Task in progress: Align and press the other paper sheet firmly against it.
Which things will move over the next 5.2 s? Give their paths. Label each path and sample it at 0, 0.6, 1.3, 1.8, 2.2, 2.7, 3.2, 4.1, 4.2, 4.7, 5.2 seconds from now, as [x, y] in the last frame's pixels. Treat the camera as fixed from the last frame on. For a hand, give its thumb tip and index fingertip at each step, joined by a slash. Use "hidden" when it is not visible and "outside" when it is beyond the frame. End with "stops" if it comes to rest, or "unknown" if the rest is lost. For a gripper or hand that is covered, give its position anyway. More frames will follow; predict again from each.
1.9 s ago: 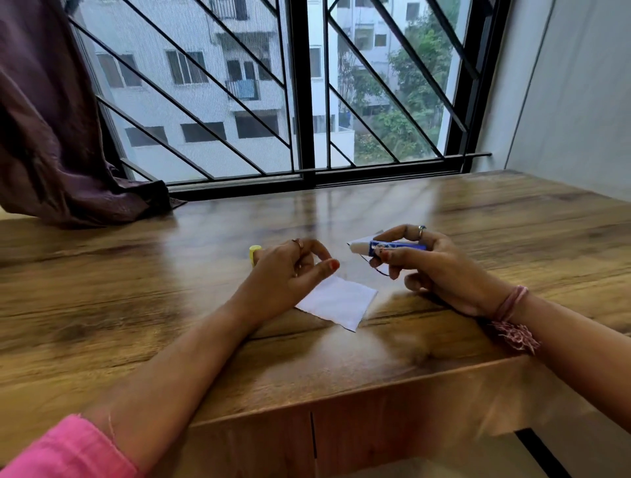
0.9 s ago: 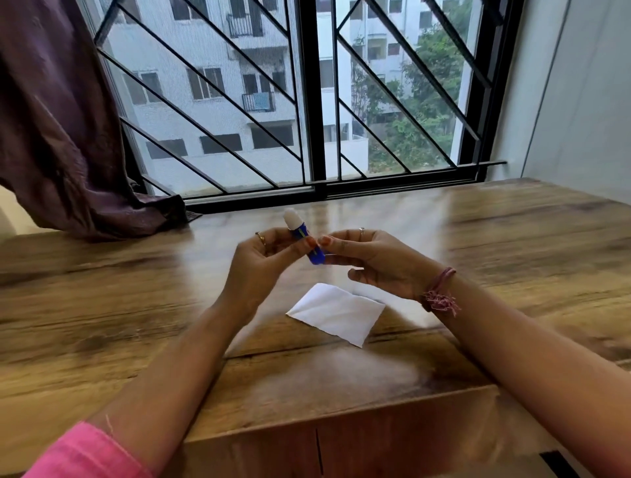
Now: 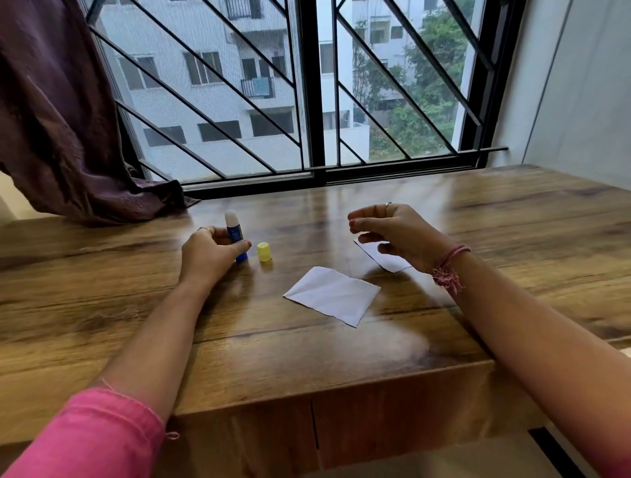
white paper sheet: [332, 295] [332, 295] [332, 296] [351, 298] [346, 299] [342, 299] [344, 310] stops
white paper sheet: [387, 256] [387, 256] [389, 257] [394, 253] [372, 226] [340, 269] [327, 279] [330, 288] stops
left hand: [251, 241]/[232, 233] [265, 221]/[257, 207] [297, 266]/[315, 273] [318, 271]/[334, 283] [300, 271]/[321, 281] [311, 277]/[328, 284] [307, 281]/[309, 276] [310, 289]/[308, 287] [311, 289]/[308, 288] [311, 292]/[308, 289] [318, 292]/[309, 292]
right hand: [353, 223]/[349, 221] [385, 223]/[399, 217] [378, 263]/[412, 242] [392, 244]/[393, 247] [380, 226]/[374, 227] [360, 261]/[348, 256] [352, 269]/[341, 264] [351, 278]/[343, 271] stops

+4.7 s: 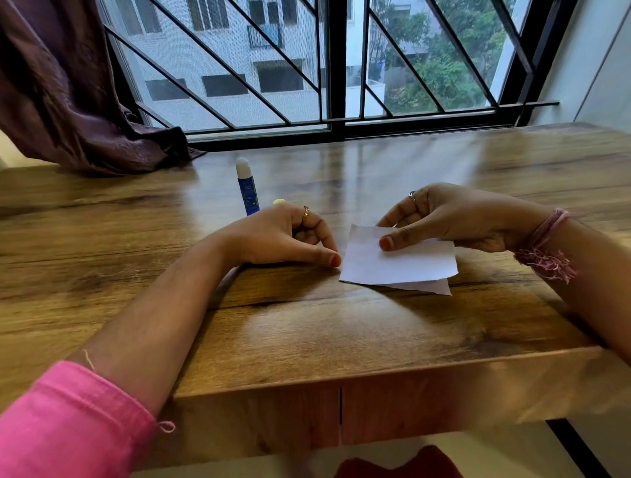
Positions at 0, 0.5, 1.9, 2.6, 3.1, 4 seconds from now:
left hand: [341, 257]/[335, 253] [350, 257]/[336, 257] [357, 269]/[331, 262] [357, 267]/[333, 264] [357, 268]/[334, 263] [351, 269]/[368, 260]
right hand: [390, 245]/[376, 238] [388, 247]/[374, 238] [406, 243]/[389, 228] [401, 240]/[394, 234] [400, 242]/[393, 234] [392, 236]/[390, 216]

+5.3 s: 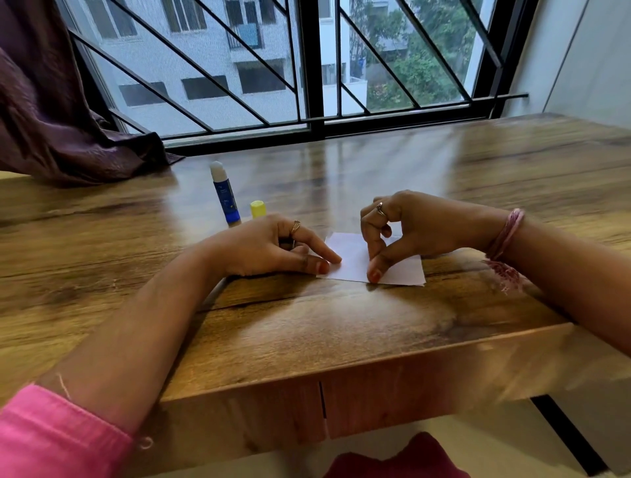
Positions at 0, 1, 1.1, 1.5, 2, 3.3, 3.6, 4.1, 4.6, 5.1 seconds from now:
white paper sheet: [371, 259] [375, 262] [374, 262] [377, 258] [378, 255] [386, 248] [401, 256] stops
left hand: [327, 268]/[340, 257] [324, 263]/[346, 256] [321, 261]/[342, 257] [349, 268]/[370, 261] [374, 293]/[406, 282] [346, 267]/[368, 271] [335, 255]/[355, 258] [362, 289]/[398, 281] [362, 289]/[401, 280] [364, 294]/[401, 283]
right hand: [366, 281]/[376, 261] [457, 240]/[430, 234] [452, 243]/[421, 240] [452, 254]/[412, 256] [451, 273]/[402, 281] [451, 277]/[415, 278] [443, 295]/[395, 289] [444, 287]/[402, 277] [435, 278]/[418, 261] [436, 285]/[400, 283]

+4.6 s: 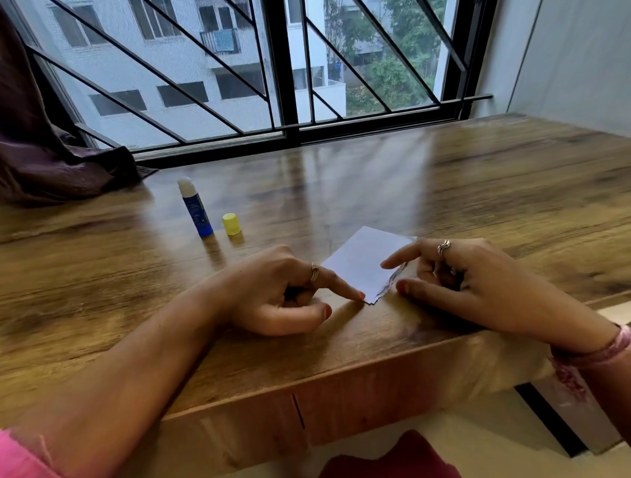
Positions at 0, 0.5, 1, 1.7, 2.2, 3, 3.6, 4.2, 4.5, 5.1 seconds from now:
white paper sheet: [366, 262] [366, 260] [366, 261] [365, 263] [347, 266] [340, 264] [339, 260] stops
left hand: [331, 298]/[368, 287] [333, 304]/[369, 290] [333, 306]/[370, 292] [325, 302]/[364, 291] [304, 274]/[326, 285] [318, 263]/[324, 252] [335, 302]/[361, 284] [342, 307]/[366, 286] [340, 306]/[365, 288] [322, 291]/[343, 286]
right hand: [399, 284]/[384, 268] [402, 290]/[367, 291] [425, 270]/[390, 269] [436, 242]/[414, 236] [429, 264]/[395, 259] [411, 276]/[398, 269] [394, 276]/[359, 276] [403, 273]/[361, 273] [414, 251]/[375, 248] [414, 261]/[387, 268]

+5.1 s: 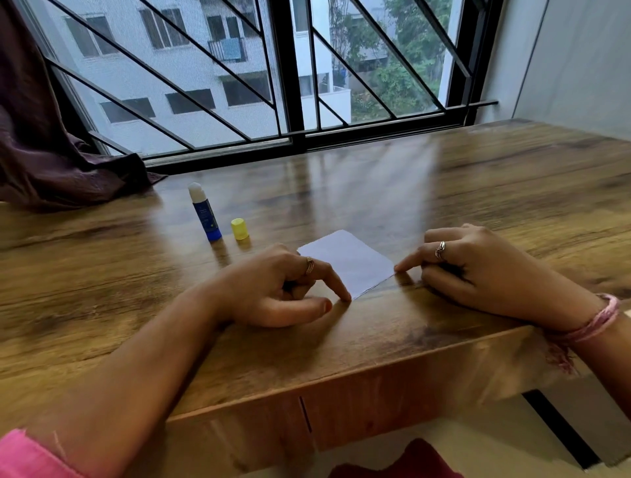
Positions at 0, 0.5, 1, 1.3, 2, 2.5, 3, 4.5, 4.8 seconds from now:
white paper sheet: [345, 263] [371, 263] [371, 261] [372, 261] [370, 261] [368, 262] [371, 269] [367, 267] [376, 260]
left hand: [329, 295]/[349, 290] [318, 273]/[334, 270] [345, 303]/[376, 284] [351, 310]/[378, 290] [346, 310]/[379, 293] [335, 302]/[369, 291] [309, 263]/[324, 268] [383, 328]/[403, 288] [355, 296]/[364, 285]
right hand: [421, 266]/[394, 272] [413, 287]/[376, 289] [411, 284]/[374, 287] [413, 297]/[370, 292] [414, 275]/[383, 273] [437, 249]/[409, 246] [450, 285]/[407, 290] [445, 248]/[402, 253] [445, 262]/[401, 278]

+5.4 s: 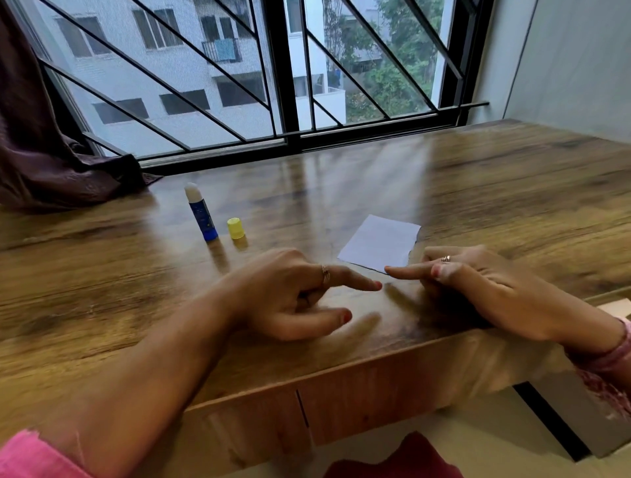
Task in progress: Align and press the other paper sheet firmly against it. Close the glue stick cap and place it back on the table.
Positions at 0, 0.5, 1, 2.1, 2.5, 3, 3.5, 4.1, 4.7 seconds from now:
blue glue stick: [201, 212] [201, 212] [201, 212] [201, 212] [201, 212] [201, 212] [201, 212] [201, 215] [220, 188]
white paper sheet: [380, 244] [374, 249] [358, 262] [357, 262] [349, 248] [340, 243] [331, 242] stops
left hand: [351, 302]/[381, 274] [355, 302]/[374, 273] [363, 319]/[387, 281] [358, 321]/[381, 282] [330, 270]/[345, 270] [275, 220]/[278, 234] [171, 177]/[175, 201] [219, 213]/[203, 198] [234, 197]/[227, 180]
right hand: [429, 260]/[397, 286] [423, 257]/[379, 263] [422, 275]/[369, 267] [417, 214]/[382, 236] [421, 212]/[387, 232] [382, 252]/[352, 243] [369, 247]/[339, 234] [277, 170]/[264, 167] [249, 215]/[242, 201]

